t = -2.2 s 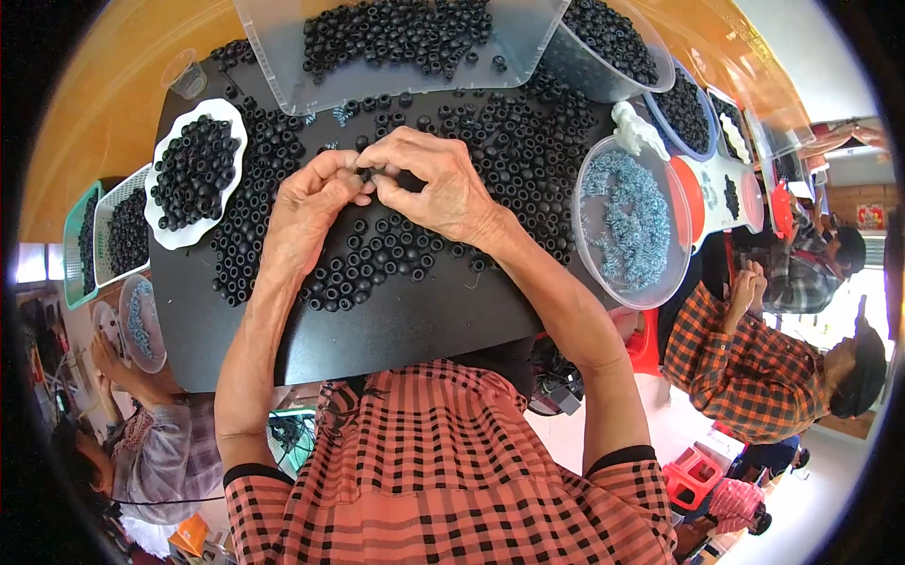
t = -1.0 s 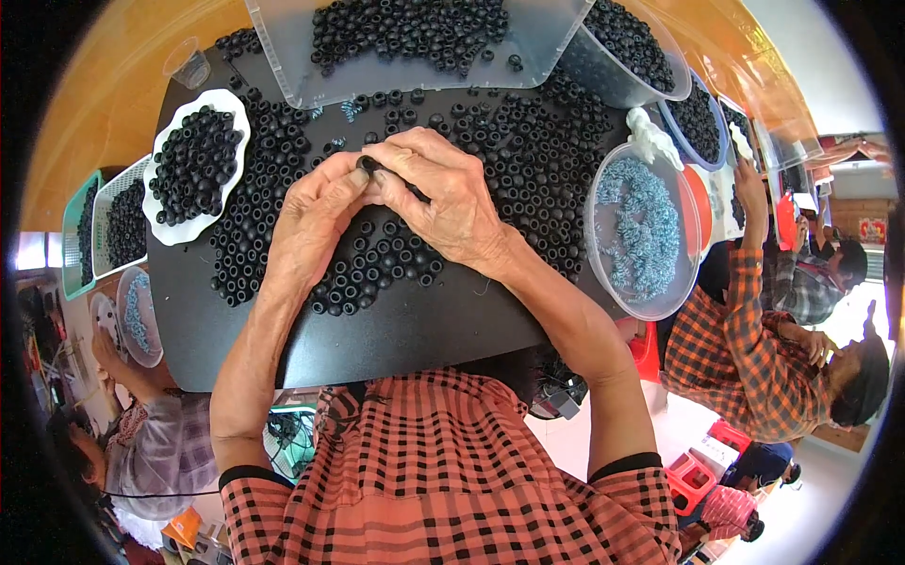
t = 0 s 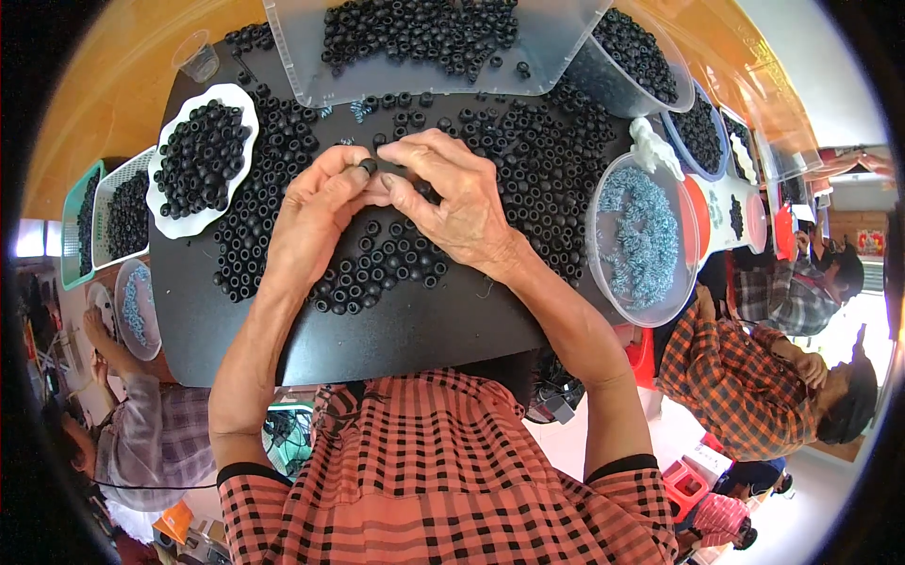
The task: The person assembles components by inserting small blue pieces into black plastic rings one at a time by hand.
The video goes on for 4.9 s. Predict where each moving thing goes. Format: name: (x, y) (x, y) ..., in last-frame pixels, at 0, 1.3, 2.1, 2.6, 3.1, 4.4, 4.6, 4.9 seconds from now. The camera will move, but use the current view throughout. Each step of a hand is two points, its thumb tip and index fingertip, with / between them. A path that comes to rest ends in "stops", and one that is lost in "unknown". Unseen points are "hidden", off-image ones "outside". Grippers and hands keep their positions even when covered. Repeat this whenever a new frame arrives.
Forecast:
black plastic ring: (368, 167) (348, 161) (322, 181) (332, 182) (359, 187) stops
small blue piece: hidden hidden (368, 111) (369, 128) (368, 186) stops
left hand: (361, 169)/(376, 162) (338, 167)/(354, 155) (314, 187)/(328, 176) (323, 186)/(336, 179) (350, 188)/(366, 186) stops
right hand: (394, 186)/(389, 154) (457, 115)/(453, 95) (385, 118)/(380, 107) (381, 134)/(380, 122) (382, 187)/(370, 176) (424, 147)/(416, 134) (389, 189)/(384, 175) (379, 197)/(383, 191)

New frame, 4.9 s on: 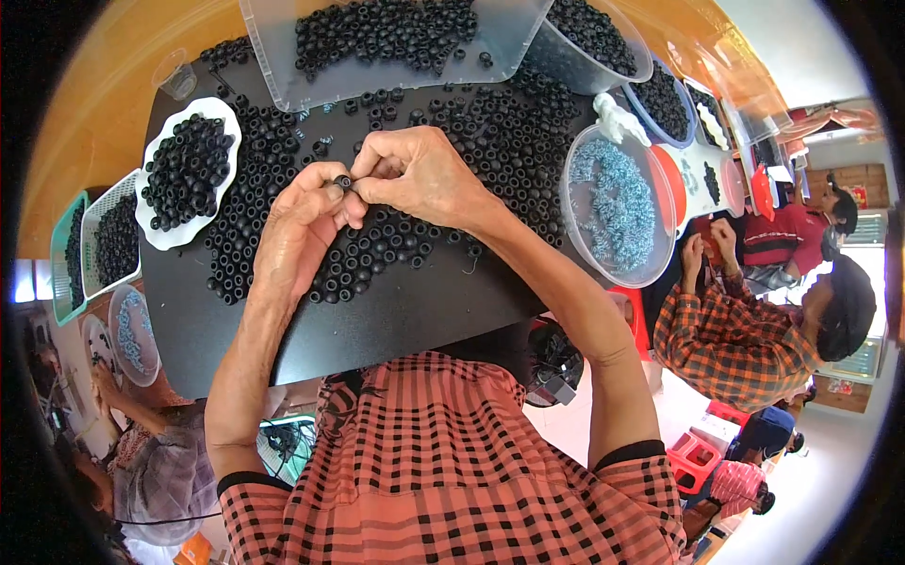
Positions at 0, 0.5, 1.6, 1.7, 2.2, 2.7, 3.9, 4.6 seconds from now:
left hand: (333, 188)/(348, 181) (326, 193)/(339, 178) (334, 188)/(344, 185) (336, 189)/(344, 186) (337, 187)/(348, 186) (332, 183)/(340, 178) (324, 184)/(342, 178) (250, 167)/(272, 155)
right hand: (358, 189)/(361, 183) (364, 183)/(354, 174) (352, 178)/(344, 172) (351, 182)/(342, 174) (352, 182)/(342, 177) (350, 184)/(340, 167) (350, 190)/(343, 164) (478, 50)/(478, 33)

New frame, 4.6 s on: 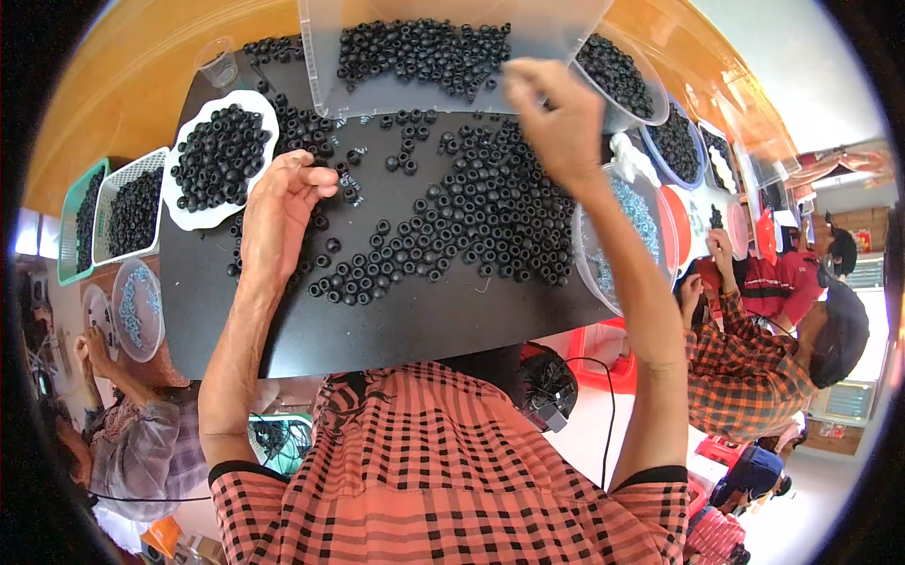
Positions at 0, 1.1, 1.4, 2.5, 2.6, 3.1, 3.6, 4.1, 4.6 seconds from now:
black plastic ring: hidden hidden hidden hidden hidden (394, 163) (355, 181) (352, 186) (356, 189)
left hand: (288, 164)/(310, 156) (296, 168)/(317, 159) (301, 168)/(321, 163) (319, 178)/(335, 176) (317, 176)/(332, 173) (311, 172)/(328, 170) (344, 185)/(352, 177) (342, 185)/(359, 174) (343, 187)/(363, 184)
right hand: (514, 84)/(516, 69) (388, 185)/(383, 176) (380, 211)/(376, 203) (447, 151)/(441, 140) (445, 153)/(442, 142) (401, 174)/(394, 157) (360, 194)/(349, 172) (364, 201)/(349, 172) (368, 204)/(351, 176)

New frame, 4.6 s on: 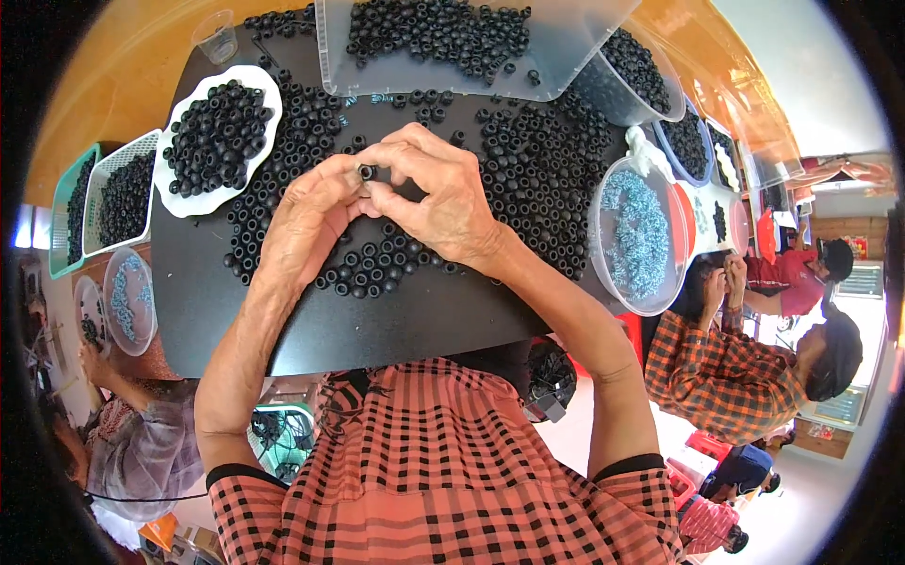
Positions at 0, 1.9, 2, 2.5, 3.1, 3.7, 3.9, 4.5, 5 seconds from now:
black plastic ring: (368, 172) (353, 167) (360, 169) (367, 177) (373, 191) (377, 196) (378, 190) (374, 192) (376, 184)
small blue piece: hidden hidden hidden (370, 173) (375, 190) (379, 194) (380, 189) stops
left hand: (353, 170)/(374, 167) (346, 173)/(358, 166) (350, 175)/(363, 167) (357, 180)/(378, 166) (363, 191)/(378, 186) (366, 199)/(382, 192) (368, 193)/(382, 186) (363, 190)/(386, 181) (364, 188)/(378, 182)
right hand: (380, 188)/(363, 157) (395, 169)/(391, 159) (397, 158)/(387, 144) (377, 168)/(372, 160) (412, 156)/(406, 152) (436, 123)/(434, 110) (438, 125)/(432, 111) (384, 185)/(379, 182) (395, 182)/(394, 175)

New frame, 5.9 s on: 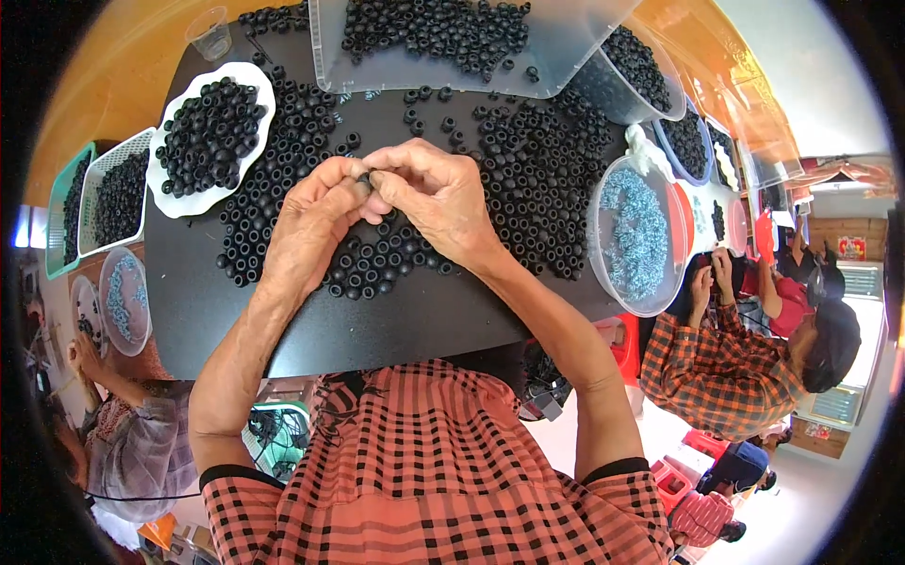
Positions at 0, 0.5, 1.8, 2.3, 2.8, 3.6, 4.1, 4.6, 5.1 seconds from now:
left hand: (360, 183)/(372, 177) (352, 186)/(365, 174) (356, 181)/(372, 174) (357, 192)/(372, 181) (347, 190)/(371, 180) (379, 203)/(396, 209) (379, 206)/(397, 208) (376, 207)/(396, 211) (372, 203)/(395, 206)
right hand: (378, 181)/(369, 171) (376, 202)/(369, 159) (379, 196)/(372, 162) (378, 201)/(369, 174) (384, 203)/(387, 177) (380, 96)/(360, 81) (392, 111)/(375, 102) (377, 146)/(371, 132) (374, 147)/(368, 132)

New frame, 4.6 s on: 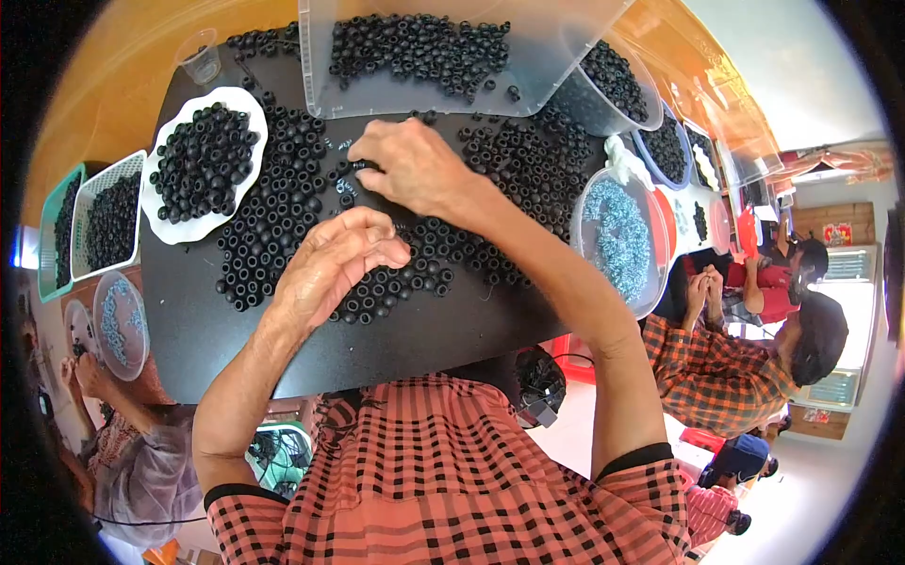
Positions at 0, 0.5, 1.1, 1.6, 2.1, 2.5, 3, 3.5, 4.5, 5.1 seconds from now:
black plastic ring: hidden hidden hidden (409, 115) (428, 167) (412, 203) (400, 215) (380, 200) (390, 207) (384, 199)
small blue piece: hidden hidden hidden (453, 164) (452, 168) (419, 199) (400, 198) (381, 198) (389, 205) (384, 198)
left hand: (371, 231)/(389, 233) (366, 226)/(388, 228) (357, 212)/(370, 212) (401, 119)/(407, 104) (418, 173)/(427, 162) (401, 215)/(408, 192) (401, 223)/(409, 203) (382, 206)/(390, 202) (386, 212)/(394, 207) (383, 202)/(393, 198)
right hand: (367, 170)/(361, 156) (364, 170)/(357, 155) (429, 167)/(425, 151) (464, 172)/(465, 158) (458, 177)/(461, 165) (432, 203)/(428, 191) (420, 213)/(424, 205) (473, 129)/(469, 123) (455, 120)/(451, 112) (434, 151)/(434, 141)

